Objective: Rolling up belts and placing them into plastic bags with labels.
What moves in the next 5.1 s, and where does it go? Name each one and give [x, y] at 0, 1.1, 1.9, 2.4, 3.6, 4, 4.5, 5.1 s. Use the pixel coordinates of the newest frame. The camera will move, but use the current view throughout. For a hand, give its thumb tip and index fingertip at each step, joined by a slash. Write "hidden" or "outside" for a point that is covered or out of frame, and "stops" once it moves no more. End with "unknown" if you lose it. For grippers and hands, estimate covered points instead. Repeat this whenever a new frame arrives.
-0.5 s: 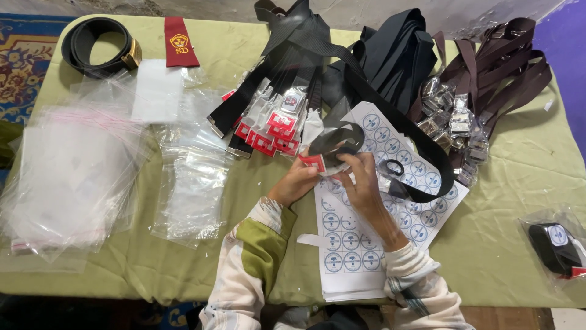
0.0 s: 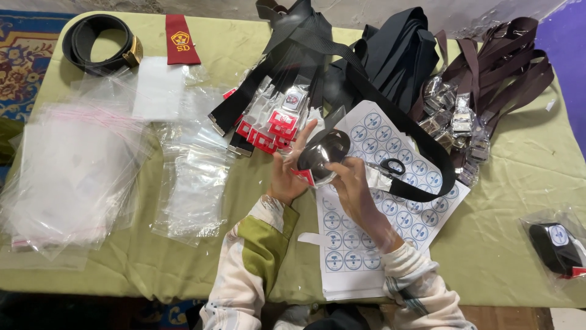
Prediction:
rolled black belt with red tag: [323, 156] [327, 151] [324, 148] [332, 149] [353, 139] [353, 138] [336, 145] [316, 130]
clear plastic bag: [344, 174] [342, 168] [340, 167] [347, 172] [363, 167] [363, 169] [354, 174] [344, 163]
left hand: [271, 153]/[311, 121] [316, 172]/[318, 146] [315, 163]/[320, 138] [315, 166]/[317, 147] [333, 169]/[336, 143] [317, 153]/[335, 133] [327, 164]/[324, 149] [304, 149]/[312, 133]
right hand: [329, 179]/[325, 166] [333, 173]/[349, 151] [339, 174]/[343, 148] [330, 176]/[333, 157] [353, 162]/[356, 146] [351, 162]/[354, 145] [343, 171]/[341, 145] [353, 226]/[359, 205]

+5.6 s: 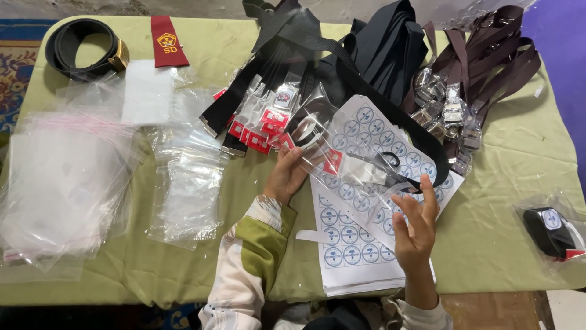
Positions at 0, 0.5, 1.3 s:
rolled black belt with red tag: [309, 127] [329, 141] [354, 183]
clear plastic bag: [348, 167] [354, 182] [349, 218]
left hand: [301, 152]/[304, 126] [316, 160]/[320, 138] [334, 195]/[345, 173]
right hand: [393, 214]/[393, 198] [427, 216]/[421, 203] [374, 201]/[392, 174]

